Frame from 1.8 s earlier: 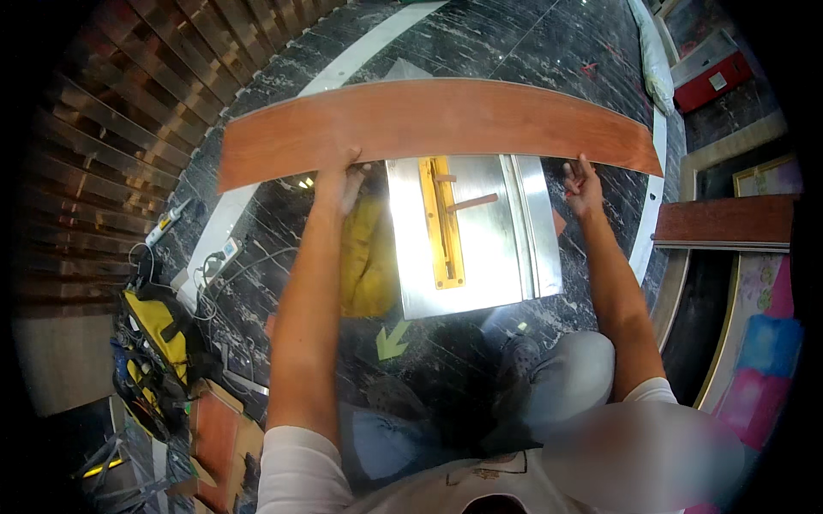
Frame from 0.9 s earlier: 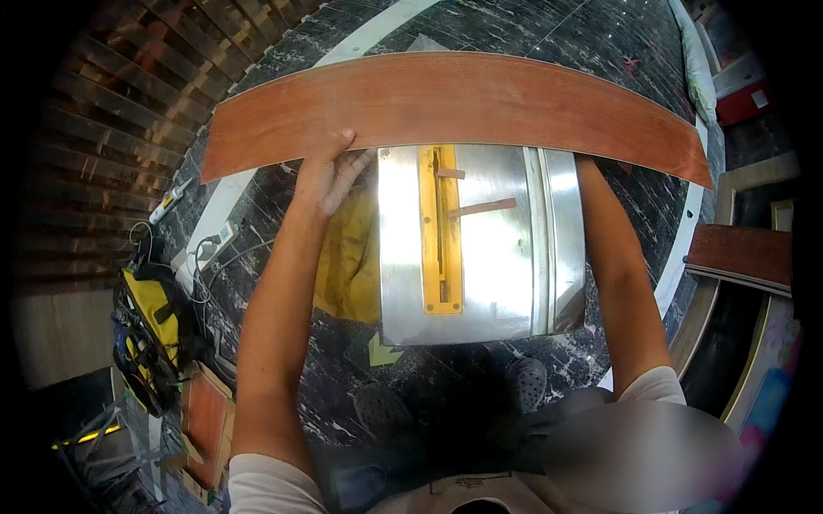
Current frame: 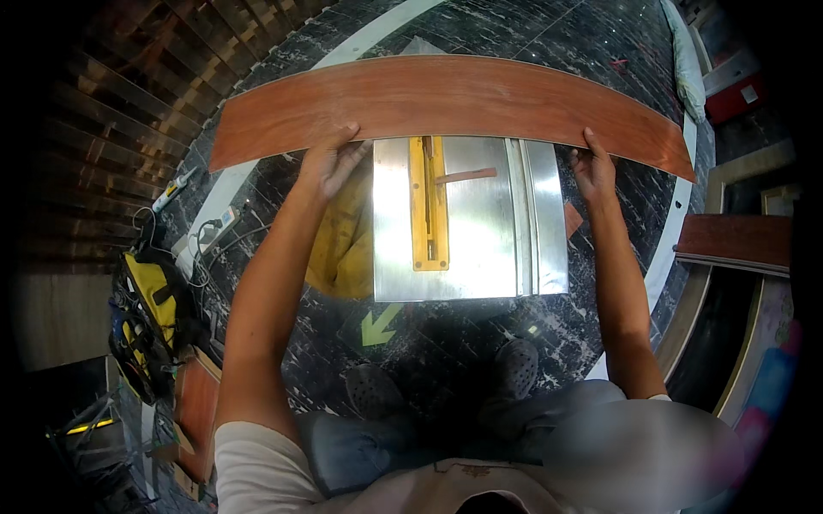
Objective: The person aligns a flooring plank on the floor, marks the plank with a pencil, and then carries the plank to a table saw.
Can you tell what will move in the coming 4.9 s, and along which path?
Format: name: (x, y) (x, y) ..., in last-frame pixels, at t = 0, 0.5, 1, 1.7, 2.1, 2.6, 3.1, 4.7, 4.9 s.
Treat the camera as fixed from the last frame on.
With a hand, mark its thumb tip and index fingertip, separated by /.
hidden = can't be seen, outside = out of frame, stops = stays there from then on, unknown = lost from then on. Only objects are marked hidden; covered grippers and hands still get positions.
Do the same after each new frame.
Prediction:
long reddish-brown flooring plank: (450, 96) (452, 102) (454, 106) (456, 91) (452, 95) (442, 98) (438, 102) (430, 97) (434, 96)
red pencil: hidden hidden hidden hidden hidden hidden hidden (617, 150) (531, 137)
left hand: (352, 124)/(352, 117) (355, 133)/(352, 127) (356, 138)/(354, 129) (349, 119)/(348, 113) (304, 124)/(304, 119) (309, 130)/(310, 126) (312, 139)/(315, 134) (315, 131)/(320, 129) (315, 131)/(320, 129)
right hand: (589, 130)/(588, 126) (592, 137)/(589, 132) (594, 141)/(590, 136) (588, 127)/(585, 122) (584, 127)/(580, 125) (565, 131)/(557, 127) (567, 131)/(560, 127) (617, 142)/(602, 141) (540, 118)/(520, 118)

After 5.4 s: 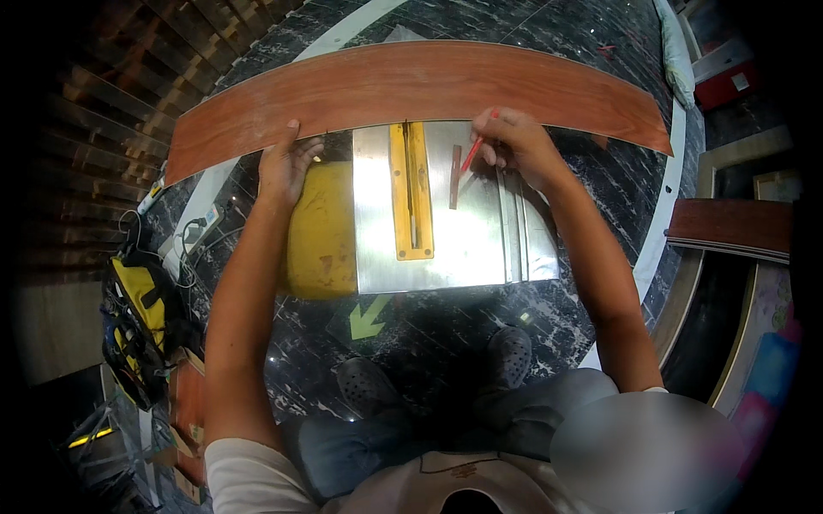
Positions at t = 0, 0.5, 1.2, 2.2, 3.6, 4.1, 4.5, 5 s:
long reddish-brown flooring plank: (414, 82) (414, 83) (415, 82) (327, 166) (336, 193) (344, 187) stops
red pencil: (478, 141) (498, 195) (577, 155) (413, 295) (393, 277) (396, 276) stops
thin wood offcut strip: (455, 176) (478, 363) (478, 363) hidden hidden hidden hidden hidden
left hand: (294, 121)/(302, 119) (295, 121)/(303, 119) (257, 125)/(263, 116) (302, 313)/(296, 282) (288, 400)/(254, 342) (298, 392)/(266, 343) (306, 390)/(270, 339) (311, 390)/(275, 340)
right hand: (478, 121)/(477, 137) (503, 186)/(495, 190) (571, 144)/(562, 158) (390, 305)/(399, 310) (373, 283)/(395, 303) (377, 289)/(403, 306) (377, 284)/(404, 302) (381, 281)/(409, 301)

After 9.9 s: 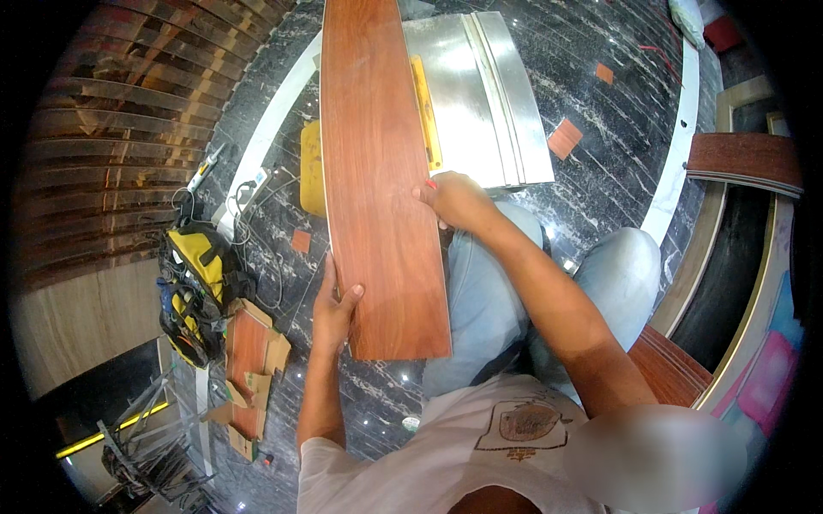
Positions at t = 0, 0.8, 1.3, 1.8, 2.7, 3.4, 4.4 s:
long reddish-brown flooring plank: (373, 128) (371, 138) (372, 140) (372, 143) (370, 157) (371, 154) (369, 147)
left hand: (364, 286)/(331, 255) (359, 296)/(330, 265) (361, 297)/(328, 266) (359, 308)/(329, 275) (361, 319)/(329, 286) (361, 320)/(331, 288) (360, 299)/(328, 266)
right hand: (414, 191)/(438, 210) (415, 203)/(437, 219) (420, 191)/(438, 206) (420, 191)/(434, 206) (420, 206)/(436, 217) (421, 208)/(434, 216) (422, 186)/(435, 199)

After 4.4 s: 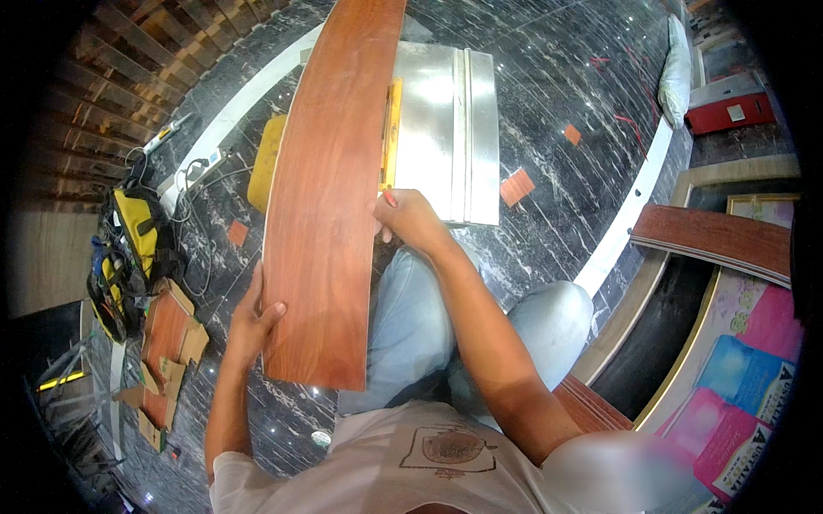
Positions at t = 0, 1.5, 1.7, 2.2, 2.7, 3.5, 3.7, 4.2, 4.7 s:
long reddish-brown flooring plank: (329, 154) (330, 157) (325, 160) (319, 141) (318, 117) hidden hidden hidden hidden
red pencil: (390, 198) (387, 220) (383, 217) hidden hidden hidden hidden hidden hidden
left hand: (287, 304)/(261, 264) (289, 325)/(260, 287) (280, 324)/(252, 288) (244, 323)/(219, 283) (192, 315)/(188, 275) unknown
right hand: (370, 204)/(380, 220) (369, 234)/(375, 243) (367, 229)/(371, 241) (477, 27)/(473, 37) (498, 61)/(487, 62) unknown

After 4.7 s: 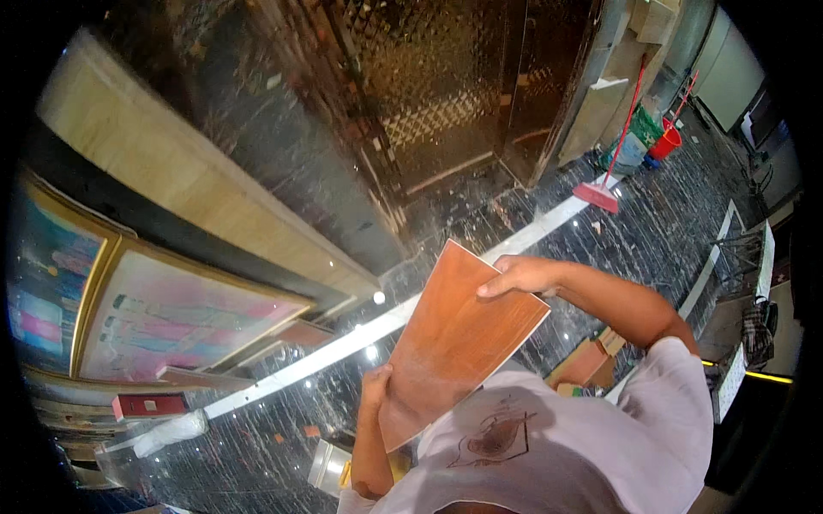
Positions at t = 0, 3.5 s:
long reddish-brown flooring plank: (435, 360) (387, 160)
left hand: (388, 366)/(393, 368) (399, 163)/(416, 183)

